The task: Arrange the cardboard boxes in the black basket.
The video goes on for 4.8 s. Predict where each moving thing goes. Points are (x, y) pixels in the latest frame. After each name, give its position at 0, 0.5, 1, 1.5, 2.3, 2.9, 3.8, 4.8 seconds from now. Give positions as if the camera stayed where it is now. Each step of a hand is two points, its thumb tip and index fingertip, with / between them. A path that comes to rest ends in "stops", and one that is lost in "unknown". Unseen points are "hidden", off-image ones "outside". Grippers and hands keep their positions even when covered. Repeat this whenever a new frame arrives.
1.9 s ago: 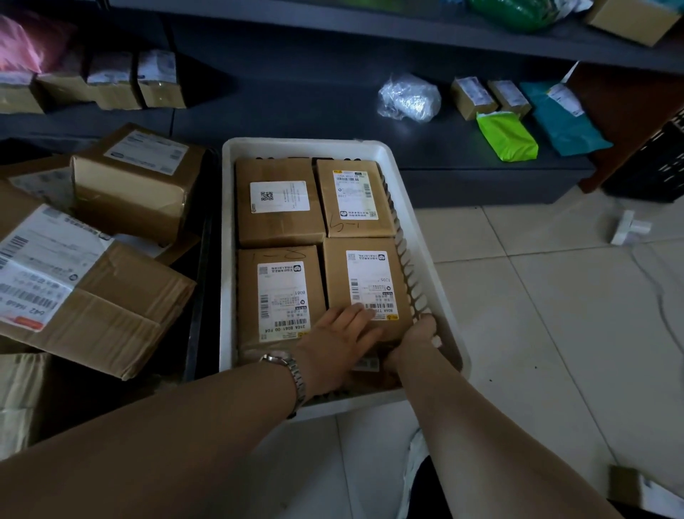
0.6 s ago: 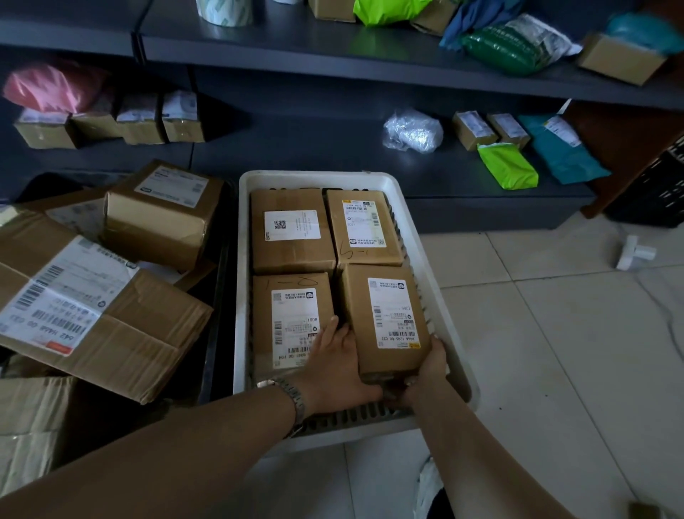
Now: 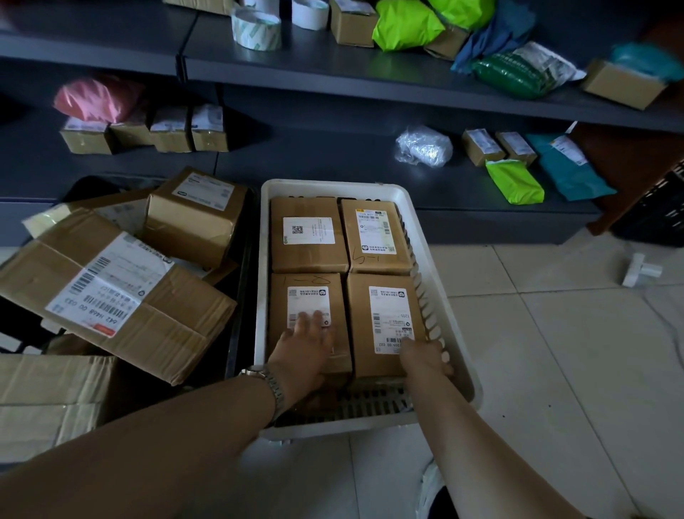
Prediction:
large flat cardboard box with white and red label: (118, 291) (118, 291) (141, 296) (136, 299) (90, 249) (234, 338) (217, 360) (217, 360)
large worn cardboard box with green print: (56, 407) (56, 407) (56, 407) (56, 407) (56, 407) (56, 407) (65, 395) (20, 253)
left hand: (319, 375)/(332, 315) (259, 325)/(258, 306) (76, 312)/(71, 263) (25, 298)/(21, 312) outside/(52, 234) (168, 309)/(181, 308) outside outside
right hand: (406, 341)/(433, 348) (318, 293)/(338, 289) (123, 271)/(174, 264) (119, 278)/(164, 269) (45, 177)/(143, 200) (259, 286)/(291, 281) (95, 333)/(116, 333) (107, 193)/(136, 202)

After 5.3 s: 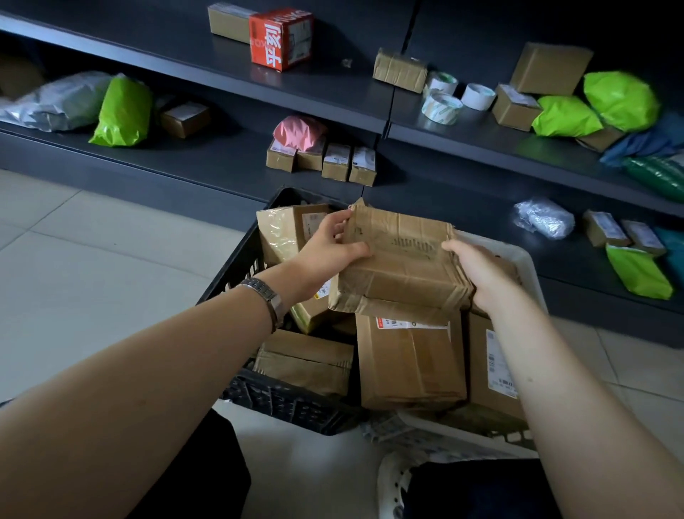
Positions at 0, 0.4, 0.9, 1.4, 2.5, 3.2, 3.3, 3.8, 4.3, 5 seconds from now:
large worn cardboard box with green print: (402, 262) (385, 261) (418, 265) stops
small cardboard box with white and yellow label: (306, 364) (306, 364) (306, 364) (306, 364) (306, 364) (295, 359) (295, 355) (285, 355) stops
labeled cardboard box with yellowish tape: (314, 306) (314, 306) (314, 306) (314, 306) (314, 306) (314, 306) (314, 306) (314, 306) (304, 254) (304, 268)
left hand: (372, 247)/(353, 215) (337, 231)/(332, 232) (371, 244)/(370, 250) (387, 239)/(366, 225) (281, 267)/(286, 264) (286, 328)/(280, 329) (293, 331)/(279, 328) (272, 338)/(258, 333) (288, 278)/(271, 264) (290, 277)/(272, 276)
right hand: (438, 238)/(441, 248) (447, 219)/(449, 240) (447, 248)/(458, 265) (454, 244)/(468, 237) (262, 241)/(260, 226) (291, 337)/(308, 324) (299, 344)/(323, 337) (312, 347)/(340, 342) (327, 304)/(334, 312) (302, 305)/(315, 316)

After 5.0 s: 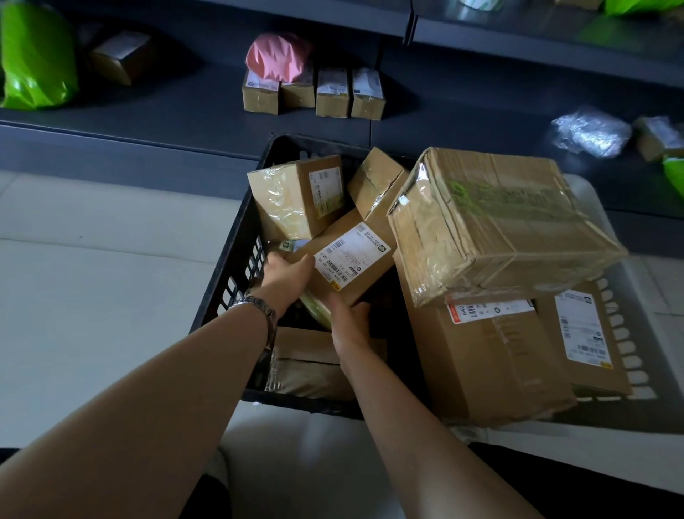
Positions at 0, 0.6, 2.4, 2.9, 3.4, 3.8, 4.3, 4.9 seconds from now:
small cardboard box with white and yellow label: (318, 364) (318, 364) (329, 349) (335, 340) (331, 340) (329, 334) stops
labeled cardboard box with yellowish tape: (344, 262) (326, 260) (320, 250) stops
left hand: (308, 257)/(282, 257) (307, 258)/(264, 252) (319, 391)/(342, 313) (334, 370)/(327, 295) (331, 363)/(325, 296) (331, 362)/(322, 297) (329, 361)/(319, 298) (329, 354)/(325, 285)
right hand: (329, 291)/(344, 299) (295, 294)/(307, 299) (378, 309)/(363, 330) (391, 306)/(377, 308) (394, 310)/(373, 317) (387, 307)/(369, 312) (390, 307)/(379, 303) (395, 321)/(371, 339)

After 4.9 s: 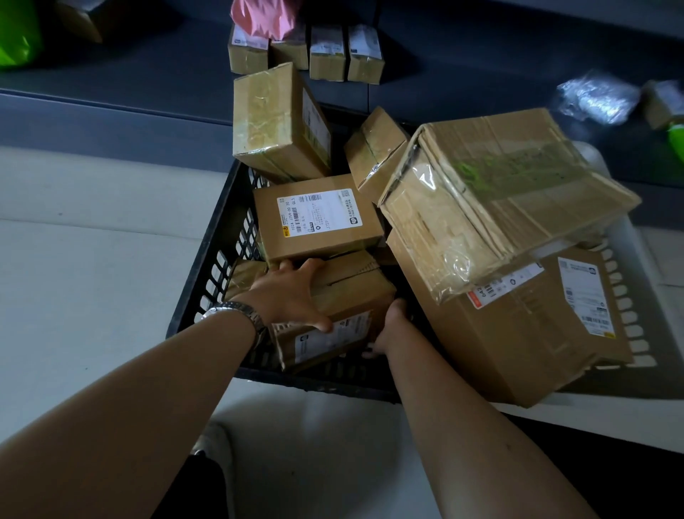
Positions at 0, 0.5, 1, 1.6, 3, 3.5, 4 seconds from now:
small cardboard box with white and yellow label: (331, 307) (328, 320) (330, 322) (336, 311) (341, 313) stops
left hand: (332, 330)/(326, 259) (315, 297)/(315, 281) (318, 298)/(309, 284) (330, 318)/(294, 279) (341, 308)/(305, 285) (348, 296)/(308, 294) (329, 277)/(305, 304)
right hand: (397, 296)/(372, 314) (389, 298)/(362, 329) (365, 296)/(381, 316) (367, 288)/(401, 295) (377, 284)/(365, 311) (382, 284)/(366, 315) (389, 280)/(370, 313)

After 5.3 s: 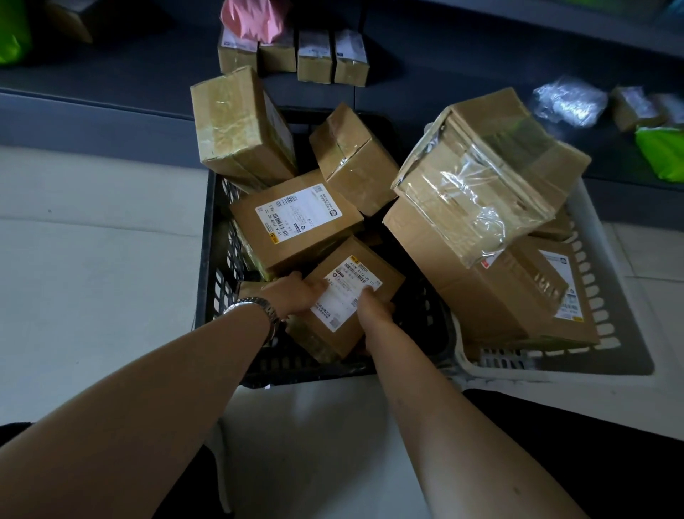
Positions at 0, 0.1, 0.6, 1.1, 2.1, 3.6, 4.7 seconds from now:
small cardboard box with white and yellow label: (344, 296) (346, 298) (339, 303) (338, 299) (334, 294) (335, 294) (318, 296)
left hand: (329, 276)/(307, 284) (335, 289)/(311, 287) (304, 271)/(314, 292) (295, 271)/(311, 290) (287, 285)/(301, 285) (329, 278)/(318, 283) (295, 268)/(305, 286)
right hand: (365, 290)/(375, 305) (360, 292)/(374, 306) (346, 289)/(334, 315) (373, 280)/(338, 303) (368, 268)/(348, 280) (383, 272)/(357, 277) (360, 249)/(342, 280)

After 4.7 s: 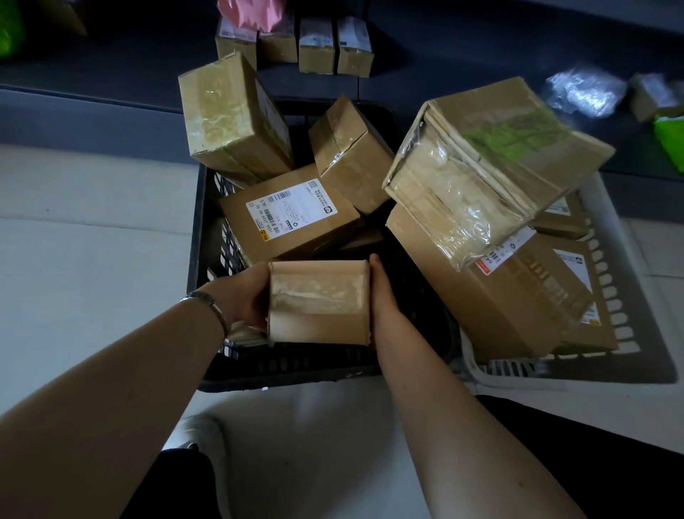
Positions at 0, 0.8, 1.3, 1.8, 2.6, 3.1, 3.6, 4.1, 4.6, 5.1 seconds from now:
small cardboard box with white and yellow label: (320, 302) (346, 309) (344, 301) (348, 298) (342, 300) (342, 300) (342, 300) (342, 300) (342, 300) hidden
labeled cardboard box with yellowish tape: (290, 215) (290, 215) (290, 215) (290, 215) (290, 215) (294, 219) (295, 226) (296, 229) (327, 283) (327, 297)
left hand: (296, 269)/(307, 289) (332, 278)/(332, 294) (348, 292)/(327, 292) (355, 301)/(315, 284) (308, 250)/(297, 261) (271, 211)/(237, 182) (252, 209)/(231, 202) (235, 182)/(237, 209) (290, 220)/(296, 245) (312, 266)/(316, 281)
right hand: (364, 250)/(346, 281) (370, 267)/(361, 278) (355, 273)/(365, 280) (360, 276)/(377, 275) (343, 265)/(359, 258) (302, 221)/(324, 244) (288, 223)/(294, 250) (280, 233)/(273, 274) (367, 257)/(344, 311) (359, 276)/(349, 300)

